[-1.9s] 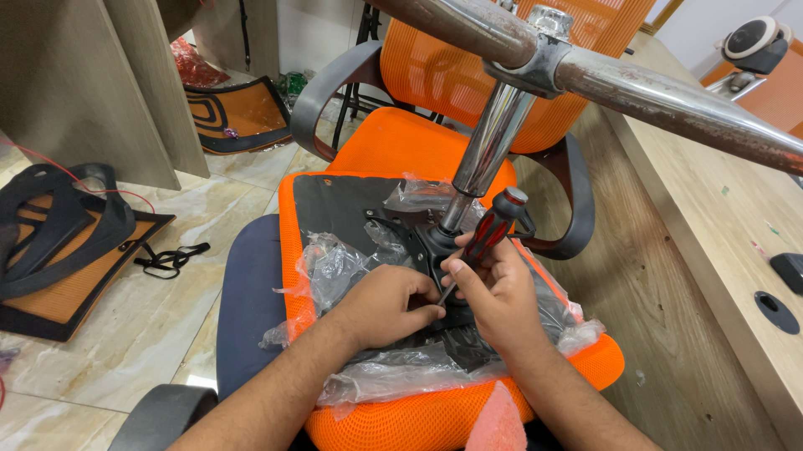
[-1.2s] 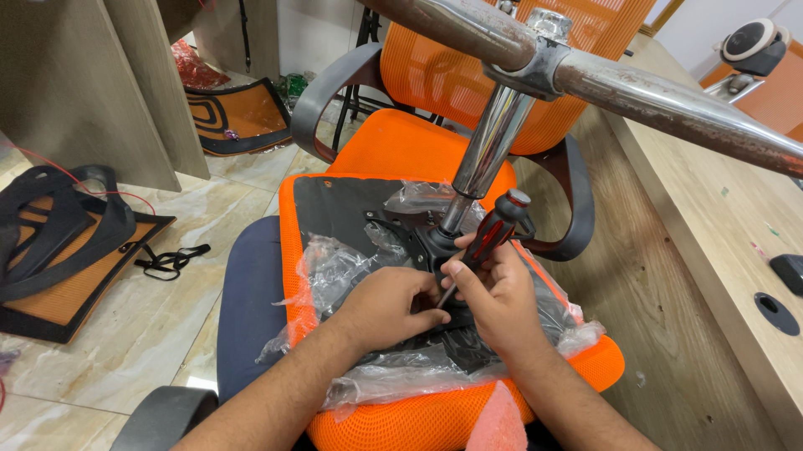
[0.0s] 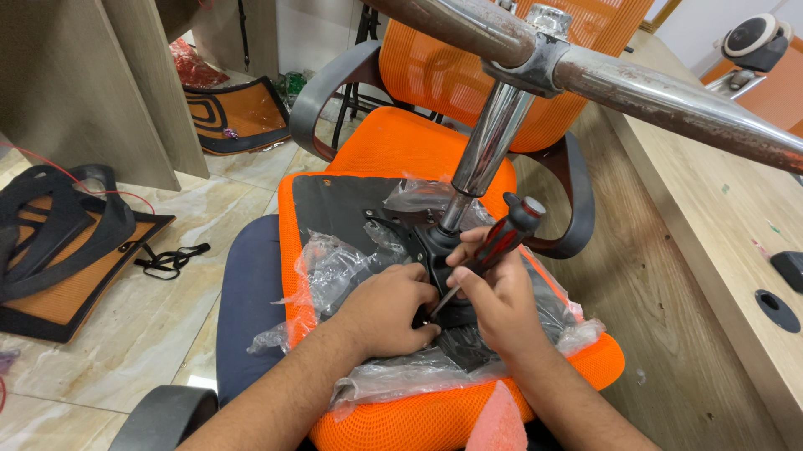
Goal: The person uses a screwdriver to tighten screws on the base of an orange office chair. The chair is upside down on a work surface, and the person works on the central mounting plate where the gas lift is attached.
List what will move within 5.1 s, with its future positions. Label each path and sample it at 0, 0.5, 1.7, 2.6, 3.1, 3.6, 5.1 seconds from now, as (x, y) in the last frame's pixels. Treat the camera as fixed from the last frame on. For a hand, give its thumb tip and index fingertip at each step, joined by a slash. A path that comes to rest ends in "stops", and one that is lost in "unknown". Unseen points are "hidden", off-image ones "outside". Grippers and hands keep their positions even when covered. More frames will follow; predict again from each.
red and black screwdriver: (491, 252) (494, 253) (468, 246) (423, 282) (429, 261) (424, 287) (517, 244)
left hand: (432, 337)/(426, 314) (434, 336)/(426, 317) (434, 333)/(421, 299) (439, 323)/(406, 323) (437, 314)/(401, 320) (437, 306)/(404, 316) (432, 336)/(421, 318)
right hand: (461, 275)/(469, 241) (463, 271)/(468, 246) (446, 275)/(449, 254) (444, 311)/(445, 281) (448, 295)/(456, 271) (443, 317)/(451, 294) (483, 265)/(497, 243)

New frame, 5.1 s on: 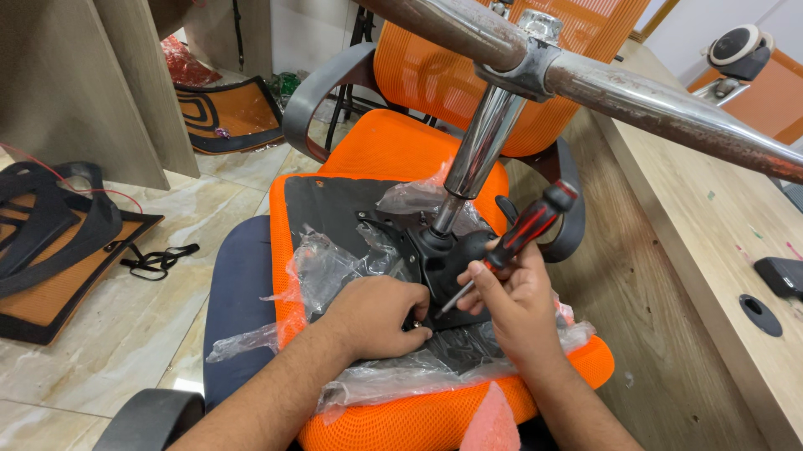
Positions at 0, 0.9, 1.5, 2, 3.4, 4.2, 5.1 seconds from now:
red and black screwdriver: (509, 247) (485, 257) (490, 257) (487, 256) (485, 254) (459, 250) (472, 250)
right hand: (476, 267)/(490, 246) (452, 283)/(463, 259) (458, 277)/(471, 256) (471, 278)/(467, 249) (454, 274)/(463, 257) (449, 267)/(444, 244) (450, 265)/(461, 236)

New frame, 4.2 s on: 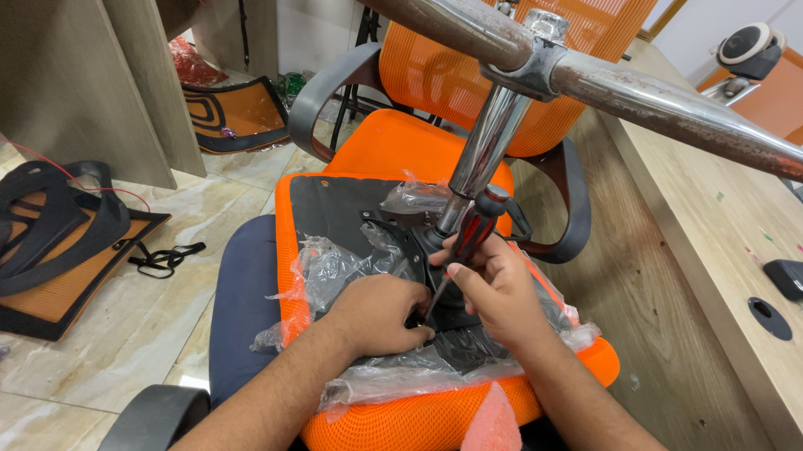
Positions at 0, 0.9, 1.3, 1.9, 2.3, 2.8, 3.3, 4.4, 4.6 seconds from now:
red and black screwdriver: (463, 251) (477, 250) (477, 251) (475, 249) (476, 252) (483, 253) (489, 258) (472, 247) (471, 247)
right hand: (453, 267)/(448, 245) (454, 265)/(466, 236) (462, 274)/(471, 225) (450, 270)/(459, 242) (459, 270)/(459, 236) (466, 270)/(468, 240) (472, 277)/(480, 224) (460, 268)/(463, 228) (446, 269)/(466, 242)

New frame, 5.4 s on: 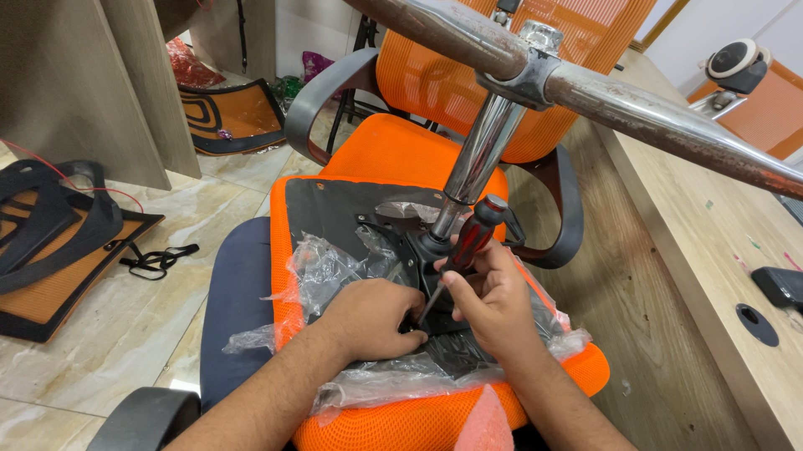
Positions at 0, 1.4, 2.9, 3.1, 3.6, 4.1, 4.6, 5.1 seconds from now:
right hand: (451, 278)/(459, 242) (454, 281)/(461, 246) (461, 272)/(458, 243) (444, 274)/(457, 245) (441, 277)/(459, 243) (445, 273)/(461, 243) (457, 288)/(462, 243) (450, 280)/(450, 256)

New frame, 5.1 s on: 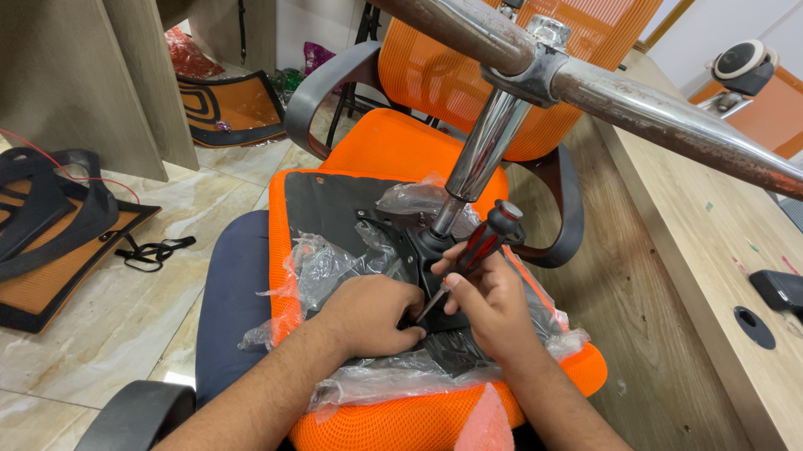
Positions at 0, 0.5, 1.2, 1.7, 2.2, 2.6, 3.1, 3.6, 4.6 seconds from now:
right hand: (450, 278)/(451, 253) (455, 274)/(456, 244) (457, 277)/(455, 248) (457, 276)/(457, 242) (452, 276)/(457, 244) (457, 274)/(459, 250) (448, 275)/(475, 234) (451, 271)/(479, 222) (460, 270)/(471, 221)

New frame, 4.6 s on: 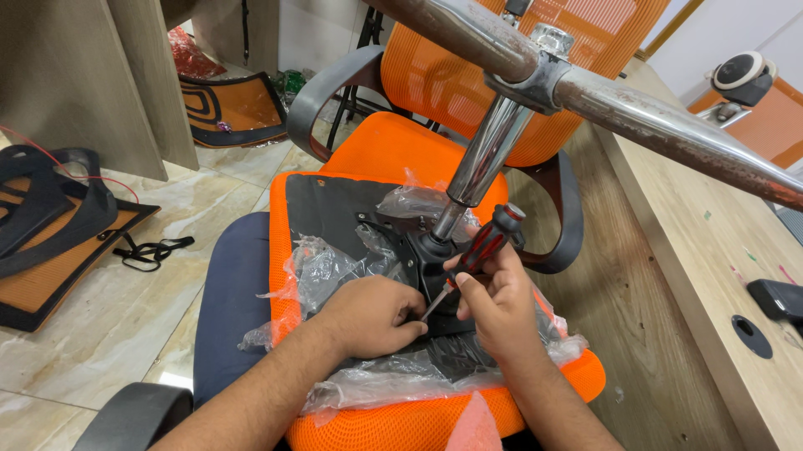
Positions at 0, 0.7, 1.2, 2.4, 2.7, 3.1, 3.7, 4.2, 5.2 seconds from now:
red and black screwdriver: (477, 254) (470, 253) (478, 255) (488, 262) (492, 266) (486, 261) (491, 262) (484, 257) (483, 254)
left hand: (421, 337)/(415, 325) (426, 335)/(407, 325) (425, 331)/(416, 322) (431, 330)/(423, 318) (433, 332)/(414, 321) (433, 327)/(421, 318) (435, 333)/(419, 317) (432, 331)/(415, 321) (436, 322)/(420, 316)
right hand: (461, 274)/(472, 226) (444, 283)/(451, 251) (450, 279)/(454, 252) (455, 277)/(463, 252) (471, 270)/(478, 238) (513, 259)/(476, 239) (476, 266)/(468, 248) (453, 278)/(460, 258) (456, 274)/(463, 251)

